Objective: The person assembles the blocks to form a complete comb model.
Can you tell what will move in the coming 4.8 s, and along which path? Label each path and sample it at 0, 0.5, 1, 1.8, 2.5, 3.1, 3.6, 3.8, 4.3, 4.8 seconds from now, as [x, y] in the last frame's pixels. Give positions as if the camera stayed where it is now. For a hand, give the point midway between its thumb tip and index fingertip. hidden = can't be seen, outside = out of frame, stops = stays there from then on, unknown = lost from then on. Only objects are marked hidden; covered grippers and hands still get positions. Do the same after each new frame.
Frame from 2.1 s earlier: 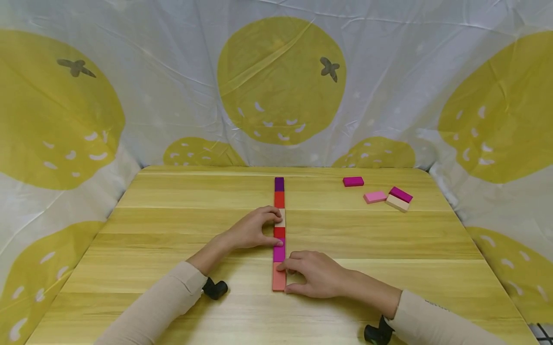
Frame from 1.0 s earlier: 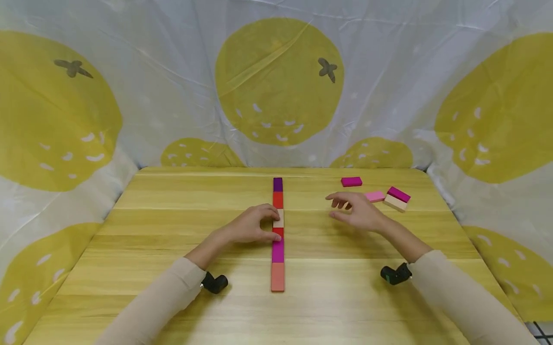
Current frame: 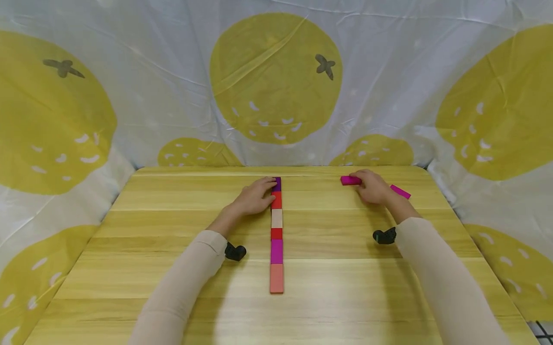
magenta block: [350, 180] [349, 179] [328, 176] [299, 178] [291, 181] stops
right hand: [347, 180] [346, 179] [325, 174] [296, 177] [287, 180] [289, 180] [296, 176] [306, 174] [341, 175] [360, 189]

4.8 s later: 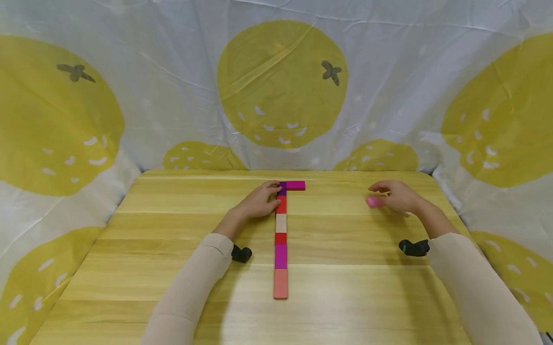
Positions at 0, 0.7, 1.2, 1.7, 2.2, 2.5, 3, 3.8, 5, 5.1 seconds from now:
light pink block: [376, 201] [376, 202] [373, 200] [360, 196] [345, 195] [336, 195] [321, 196] [299, 196] stops
right hand: [365, 195] [368, 204] [363, 203] [351, 198] [334, 198] [325, 197] [312, 198] [289, 197] stops

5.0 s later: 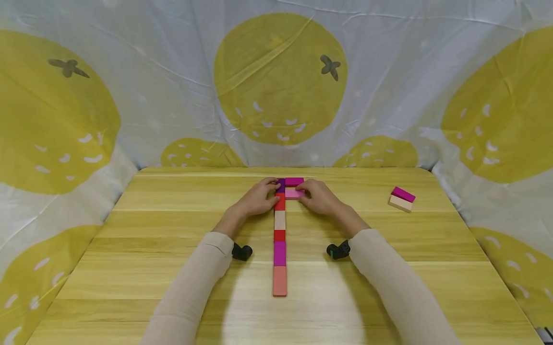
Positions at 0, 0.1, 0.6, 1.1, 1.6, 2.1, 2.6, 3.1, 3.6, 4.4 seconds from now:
natural wood block: [401, 203] [401, 203] [401, 203] [400, 203] [400, 203] [399, 203] [399, 203] [383, 199] [362, 200] [341, 206]
right hand: [291, 194] [291, 194] [305, 190] [340, 188] [369, 191] [388, 198] [389, 202] [374, 199] [353, 201] [331, 207]

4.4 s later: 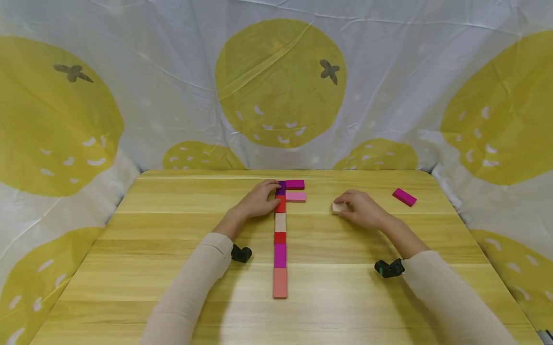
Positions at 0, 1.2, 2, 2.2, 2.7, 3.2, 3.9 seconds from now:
natural wood block: [341, 208] [308, 212] [296, 212] stops
left hand: [275, 193] [276, 212] [276, 216] [276, 216] [276, 216] [276, 215] [274, 220]
right hand: [331, 209] [297, 213] [285, 214] [284, 214] [284, 214] [290, 212] [342, 192]

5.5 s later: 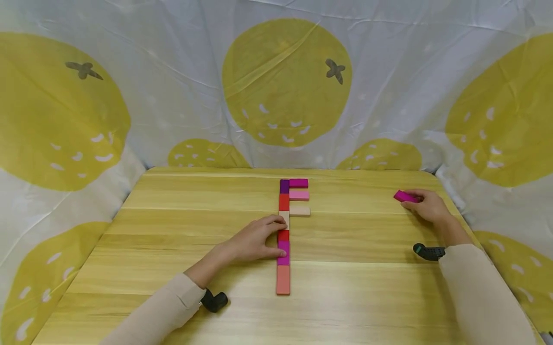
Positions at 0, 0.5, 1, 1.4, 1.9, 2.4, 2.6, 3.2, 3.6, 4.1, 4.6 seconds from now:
magenta block: [407, 197] [393, 196] [381, 198] [367, 199] [343, 213] [323, 222] [315, 224] [305, 225] [301, 227] stops
right hand: [399, 196] [384, 197] [373, 198] [361, 202] [336, 215] [314, 224] [306, 227] [295, 228] stops

